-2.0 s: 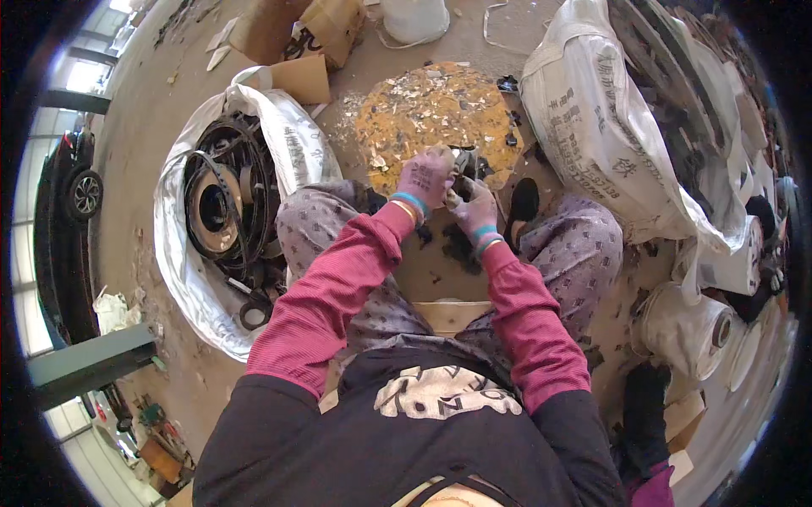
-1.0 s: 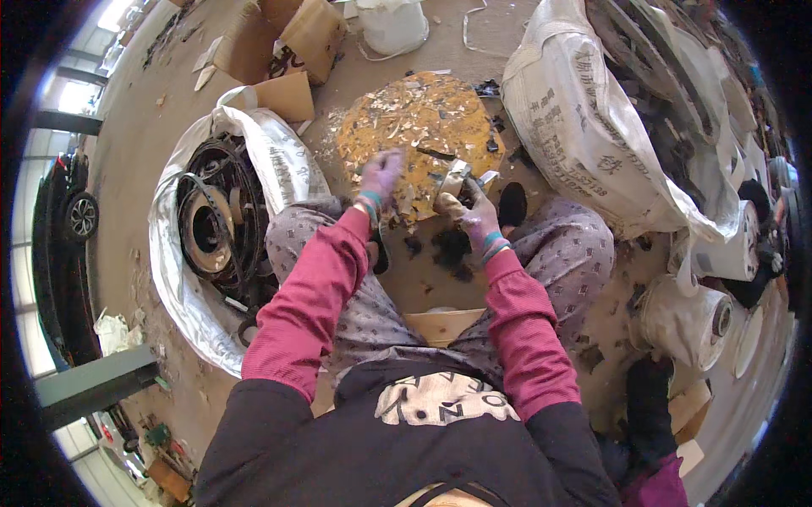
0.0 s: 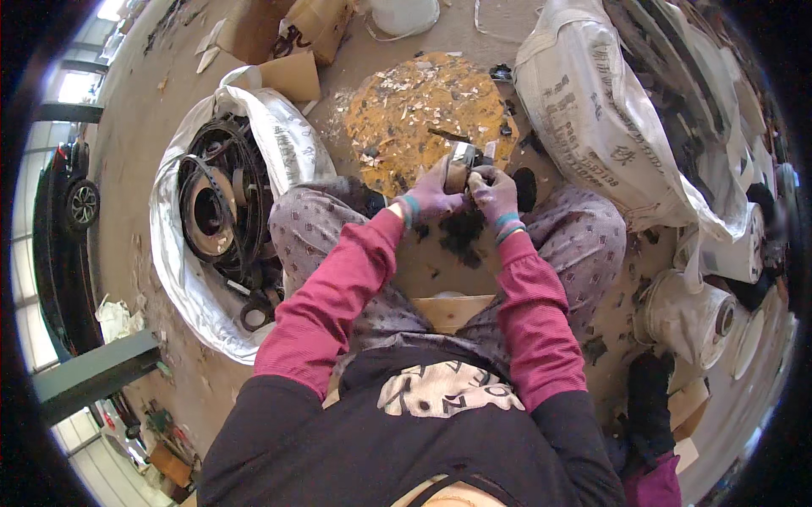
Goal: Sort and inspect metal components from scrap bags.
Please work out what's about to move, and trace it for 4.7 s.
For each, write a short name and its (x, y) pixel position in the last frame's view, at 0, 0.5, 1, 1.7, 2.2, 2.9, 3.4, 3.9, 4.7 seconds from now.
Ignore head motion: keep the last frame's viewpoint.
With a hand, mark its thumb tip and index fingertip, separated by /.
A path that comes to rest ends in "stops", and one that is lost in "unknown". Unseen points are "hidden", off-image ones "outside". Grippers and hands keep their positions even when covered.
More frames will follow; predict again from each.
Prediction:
round metal component with black rubber: (459, 164) (464, 159) (431, 152) (430, 161) (435, 158) (433, 156) (436, 157) (426, 159) (435, 157)
small knife: (488, 153) (538, 148) (468, 165) (441, 182) (443, 170) (441, 172) (445, 151) (441, 176) (451, 173)
left hand: (472, 199)/(462, 159) (471, 189)/(460, 164) (447, 174)/(433, 162) (451, 190)/(425, 172) (438, 179)/(435, 175) (452, 186)/(431, 164) (454, 188)/(431, 164) (435, 168)/(440, 164) (455, 193)/(427, 163)
right hand: (471, 177)/(472, 174) (516, 152)/(513, 150) (479, 183)/(471, 165) (449, 187)/(444, 190) (449, 169)/(450, 173) (451, 172)/(448, 177) (449, 157)/(460, 153) (451, 183)/(441, 200) (467, 175)/(461, 187)

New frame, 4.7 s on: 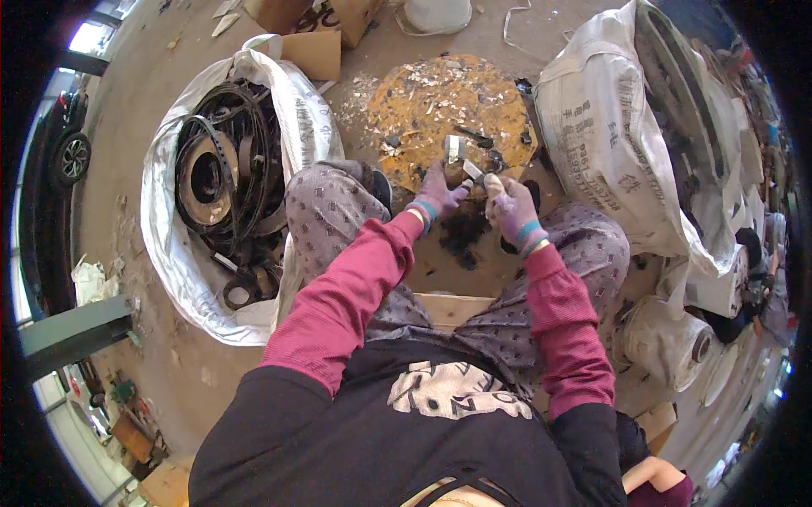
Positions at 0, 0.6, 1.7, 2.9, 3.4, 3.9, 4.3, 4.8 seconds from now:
small knife: (475, 172) (471, 163) (470, 153) (468, 157) stops
left hand: (470, 193)/(445, 160) (470, 187)/(453, 162) (451, 164)/(449, 144) (420, 137)/(421, 140) (449, 178)/(452, 164) (443, 168)/(440, 154) (436, 154)/(430, 149) (438, 162)/(431, 158)
right hand: (490, 177)/(481, 188) (481, 170)/(486, 171) (441, 183)/(454, 169) (434, 183)/(454, 178) (443, 192)/(457, 183) stops

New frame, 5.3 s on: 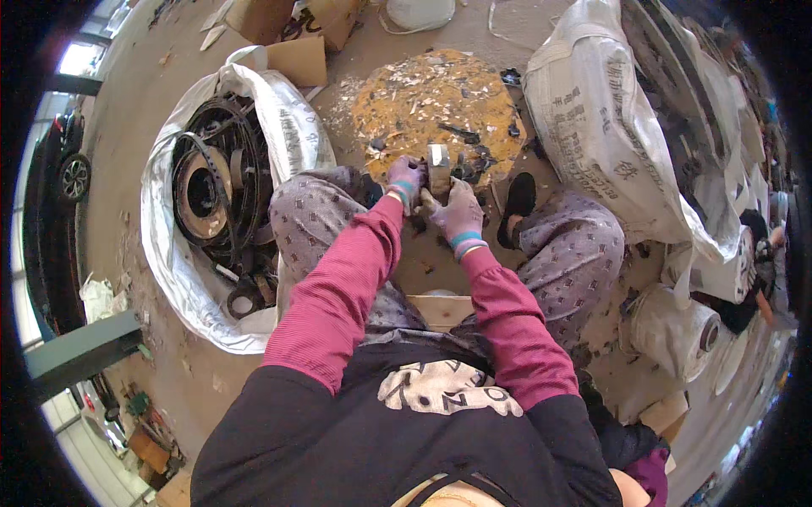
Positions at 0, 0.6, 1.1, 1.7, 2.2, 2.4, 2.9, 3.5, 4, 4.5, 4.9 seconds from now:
round metal component with black rubber: (438, 165) (443, 156) (435, 160) (428, 158) (421, 164) (430, 162) (427, 161) (428, 158) (430, 159) (438, 159) (441, 161)
small knife: (459, 166) (463, 161) (467, 157) (526, 134) hidden hidden hidden hidden hidden (494, 199) (469, 179)
left hand: (422, 161)/(420, 166) (445, 170)/(445, 169) (429, 169)/(442, 168) (415, 177)/(426, 166) (414, 181)/(426, 174) (422, 176)/(429, 173) (420, 177)/(430, 169) (420, 173)/(428, 168) (422, 176)/(432, 166) (426, 183)/(438, 173) (450, 194)/(454, 170)
right hand: (426, 195)/(451, 178) (426, 190)/(453, 165) (460, 163)/(446, 160) (512, 139)/(507, 140) (450, 233)/(447, 219) (458, 236)/(457, 222) (454, 241)/(451, 226) (446, 248)/(449, 232) (459, 245)/(455, 229) (484, 215)/(488, 199) (471, 201)/(460, 191)

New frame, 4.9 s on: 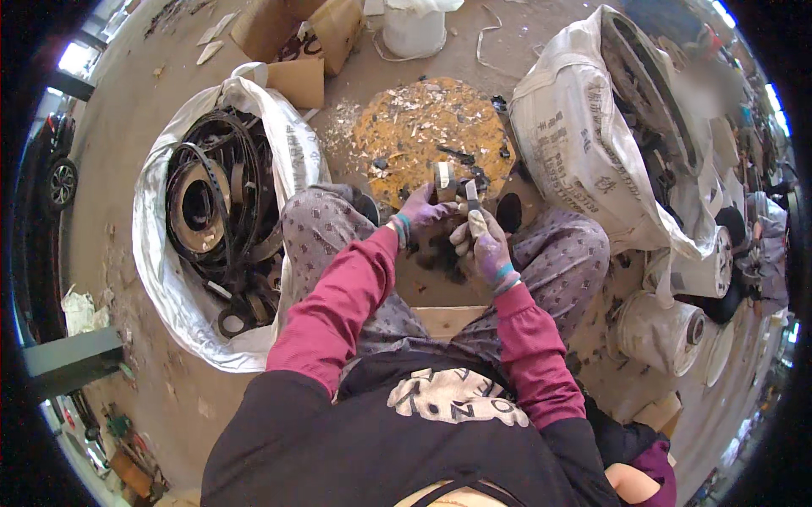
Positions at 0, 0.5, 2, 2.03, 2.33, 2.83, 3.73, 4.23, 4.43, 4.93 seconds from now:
small knife: (472, 195) (463, 202) (456, 188) (456, 190) (464, 196) (499, 157) (467, 189) (467, 207) stops
right hand: (475, 215)/(463, 207) (473, 213)/(461, 224) (468, 192)/(472, 196) (466, 192)/(472, 195) (468, 203)/(460, 213) (507, 162)/(502, 174) (484, 193)/(476, 204) (482, 213)/(470, 226) stops

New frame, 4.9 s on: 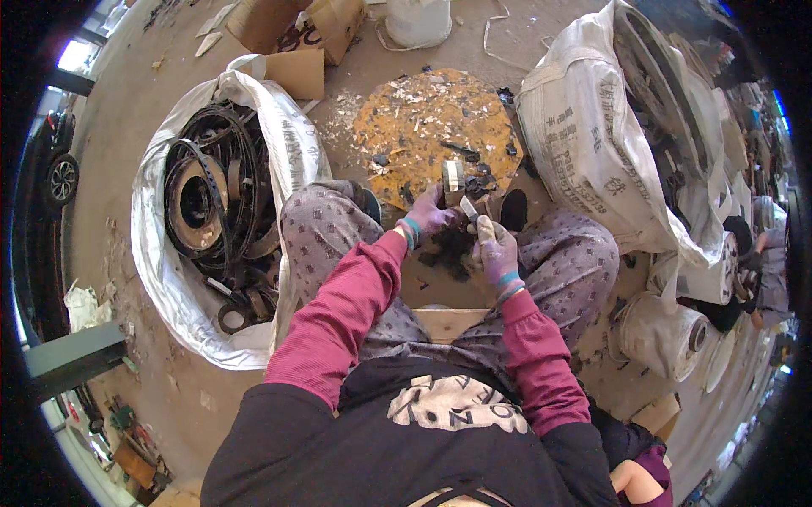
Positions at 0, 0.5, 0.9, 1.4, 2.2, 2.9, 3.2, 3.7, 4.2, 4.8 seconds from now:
small knife: (469, 210) (470, 193) (489, 178) (472, 185) (463, 199) (462, 186) (458, 192) (461, 196) (463, 199) (470, 187)
left hand: (462, 213)/(459, 192) (464, 214)/(460, 192) (460, 208)/(462, 189) (466, 223)/(464, 197) (454, 204)/(446, 168) (429, 176)/(421, 176) (428, 172)/(420, 175) (426, 176)/(419, 179) (442, 174)/(434, 162) (447, 178)/(450, 170)
right hand: (483, 219)/(472, 230) (473, 195)/(468, 206) (502, 184)/(496, 198) (485, 192)/(474, 205) (450, 213)/(454, 197) (439, 209)/(447, 197) (442, 211)/(448, 198) (448, 217)/(451, 202) (443, 214)/(448, 202) (466, 198)/(463, 192)

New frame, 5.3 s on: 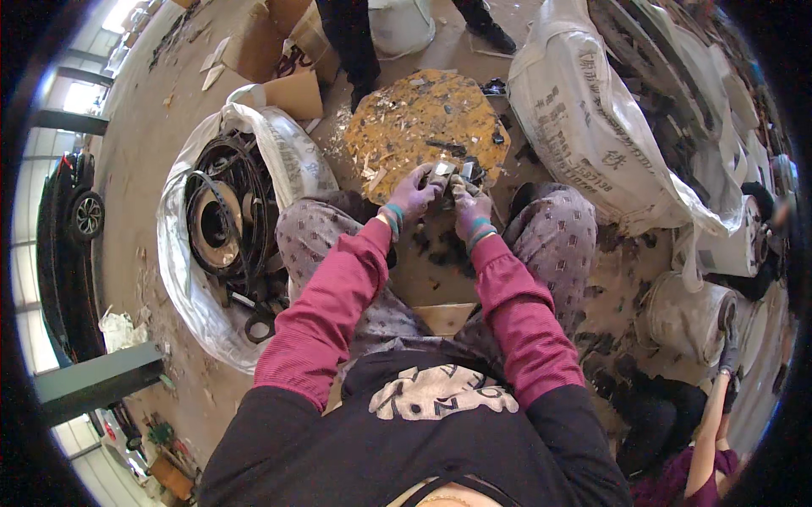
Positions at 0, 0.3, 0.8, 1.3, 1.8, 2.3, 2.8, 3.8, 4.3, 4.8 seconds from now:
round metal component with black rubber: (440, 176) (440, 173) (437, 183) (440, 177) (440, 178) (444, 182) (443, 187) (433, 180) (441, 193) (441, 188)
small knife: (466, 171) (487, 164) (479, 178) (451, 202) (450, 187) (455, 168) (452, 179) hidden hidden hidden
left hand: (436, 184)/(440, 171) (434, 181)/(437, 167) (429, 197)/(436, 176) (439, 206)/(435, 173) (456, 212)/(444, 180) (457, 213)/(446, 183) (459, 219)/(450, 185) (413, 173)/(410, 169) (411, 165)/(419, 163) (434, 174)/(426, 169)
right hand: (453, 181)/(452, 177) (488, 164)/(484, 162) (478, 203)/(474, 194) (463, 208)/(458, 202) (460, 193)/(458, 188) (455, 175)/(455, 175) (465, 188)/(464, 174) (433, 207)/(441, 193) (437, 219)/(446, 202) (436, 218)/(446, 201)

